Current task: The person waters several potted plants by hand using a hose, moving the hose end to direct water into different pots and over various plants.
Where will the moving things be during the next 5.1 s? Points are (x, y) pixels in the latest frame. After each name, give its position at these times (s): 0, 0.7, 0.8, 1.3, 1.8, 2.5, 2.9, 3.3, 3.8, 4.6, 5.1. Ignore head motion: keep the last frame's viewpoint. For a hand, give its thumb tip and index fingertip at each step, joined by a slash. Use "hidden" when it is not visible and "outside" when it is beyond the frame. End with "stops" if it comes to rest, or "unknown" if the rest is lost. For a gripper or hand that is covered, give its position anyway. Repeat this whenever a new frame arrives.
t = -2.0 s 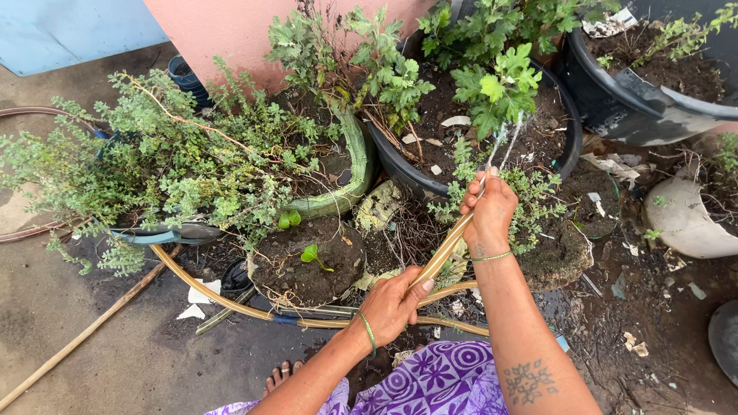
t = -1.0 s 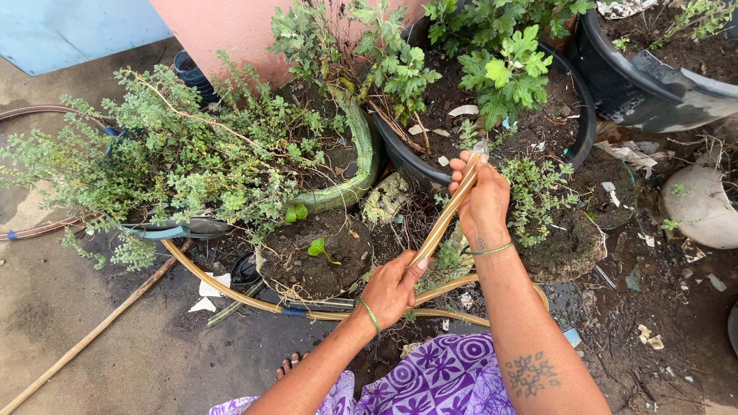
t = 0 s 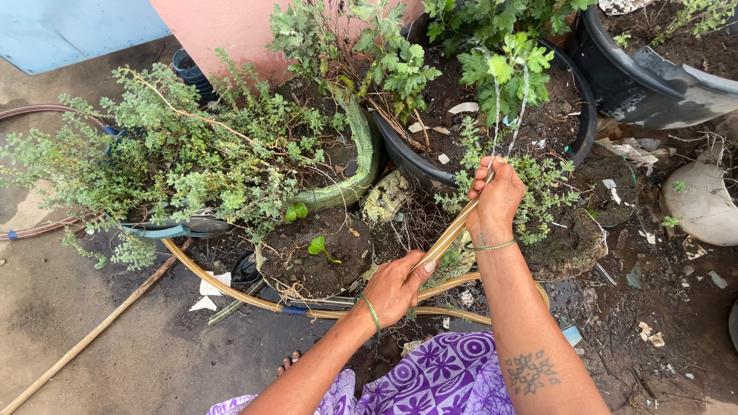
yellow garden hose: (447, 237) (447, 237) (447, 237) (443, 236) (424, 243) (413, 239) (415, 241) (415, 245) (416, 246) (418, 250) (413, 252)
left hand: (434, 262)/(429, 275) (434, 261)/(424, 283) (433, 261)/(424, 284) (425, 257)/(420, 287) (410, 267)/(407, 298) (400, 266)/(397, 294) (404, 271)/(400, 297) (406, 277)/(401, 303) (401, 273)/(397, 300) (400, 277)/(394, 307) (395, 278)/(389, 306)
right hand: (498, 162)/(486, 164) (505, 161)/(493, 163) (503, 163)/(491, 163) (485, 164)/(473, 162) (440, 166)/(431, 169) (437, 151)/(429, 159) (427, 155)/(420, 163) (410, 161)/(405, 174) (434, 170)/(424, 173) (437, 183)/(427, 184) (432, 187)/(422, 190)

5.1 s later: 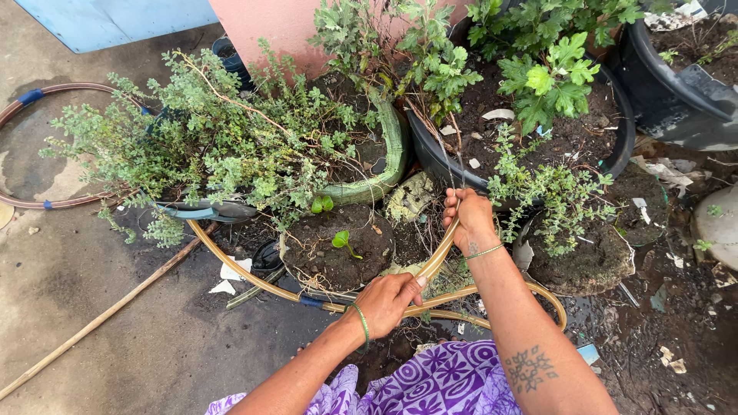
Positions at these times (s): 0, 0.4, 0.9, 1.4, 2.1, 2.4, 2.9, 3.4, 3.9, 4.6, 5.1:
yellow garden hose: (439, 254) (437, 248) (441, 242) (448, 241) (454, 240) (457, 241) (475, 238) (515, 229) (520, 236) (523, 234) (523, 190)
left hand: (423, 276)/(413, 305) (419, 269)/(410, 295) (426, 260)/(419, 284) (434, 262)/(424, 287) (438, 260)/(431, 274) (445, 257)/(437, 279) (464, 254)/(463, 271) (510, 259)/(508, 228) (517, 273)/(516, 226) (518, 264)/(523, 217) (520, 230)/(517, 174)
right hand: (461, 191)/(450, 193) (476, 187)/(465, 186) (503, 175)/(490, 169) (503, 159)/(486, 165) (512, 166)/(498, 166) (519, 167)/(505, 165) (529, 161)/(517, 158) (566, 155)/(553, 157) (568, 160)/(554, 159) (568, 158)/(553, 158) (581, 94)/(567, 93)

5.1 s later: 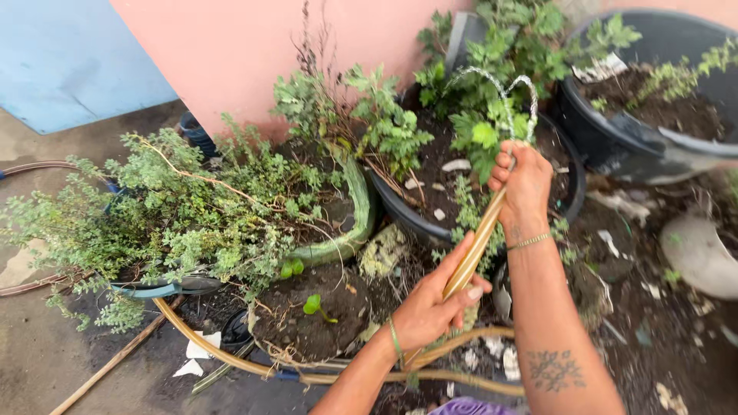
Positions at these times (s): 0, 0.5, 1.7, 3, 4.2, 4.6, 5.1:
yellow garden hose: (479, 246) (466, 233) (443, 241) (438, 241) stops
left hand: (477, 291)/(468, 233) (470, 278)/(460, 222) (453, 286)/(440, 233) (443, 287)/(435, 235) stops
right hand: (518, 149)/(505, 150) (508, 138)/(498, 138) (486, 145)/(473, 143) (483, 152)/(467, 151) stops

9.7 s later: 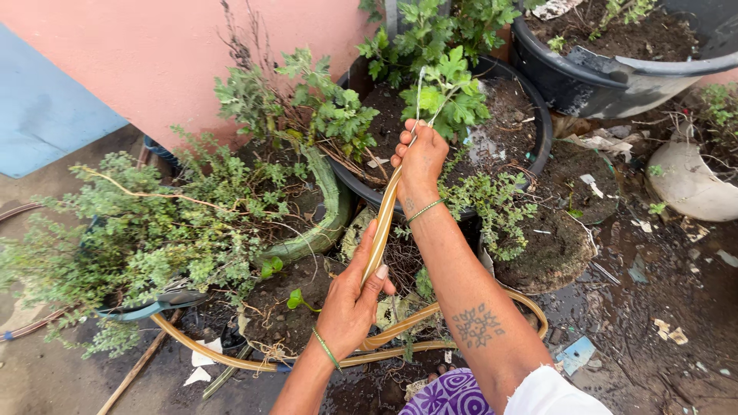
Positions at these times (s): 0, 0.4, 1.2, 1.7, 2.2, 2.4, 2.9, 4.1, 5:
yellow garden hose: (383, 225) (363, 243) (412, 269) (423, 272) (419, 272) (420, 270) (419, 268) (414, 268) (351, 293)
left hand: (385, 268)/(372, 219) (363, 294)/(347, 244) (400, 305)/(404, 265) (418, 308)/(414, 255) (412, 306)/(412, 255) (413, 305)/(412, 255) (412, 302)/(410, 254) (409, 302)/(405, 255) (353, 332)/(336, 286)
right hand: (421, 124)/(406, 126) (397, 139)/(382, 142) (448, 181)/(435, 181) (450, 187)/(440, 187) (445, 188)/(433, 188) (447, 187)/(436, 188) (451, 188)/(440, 186) (442, 190)/(432, 189) (342, 207)/(335, 215)

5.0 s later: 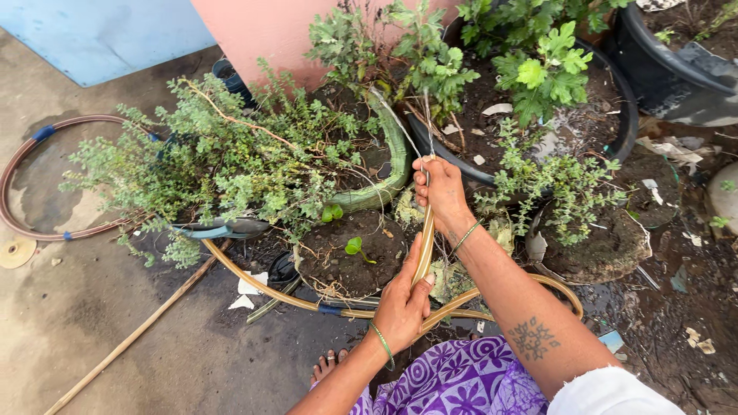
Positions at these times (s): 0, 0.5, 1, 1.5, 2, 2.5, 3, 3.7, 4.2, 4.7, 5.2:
yellow garden hose: (427, 244) (420, 248) (420, 254) (418, 252) (425, 258) (423, 259) (411, 255) (423, 256) stops
left hand: (431, 279)/(418, 235) (424, 280)/(412, 236) (424, 288)/(411, 244) (423, 289)/(407, 243) (428, 294)/(412, 248) (427, 294)/(410, 248) (422, 289)/(401, 244) (426, 292)/(409, 248) stops
right hand: (426, 163)/(418, 169) (419, 163)/(407, 170) (403, 174)/(394, 185) (394, 177)/(386, 189) (386, 188)/(385, 204) (378, 194)/(378, 210) (363, 186)/(361, 201) (385, 187)/(385, 200) (400, 185)/(399, 199) (396, 188)/(396, 201) (389, 189)/(390, 203)

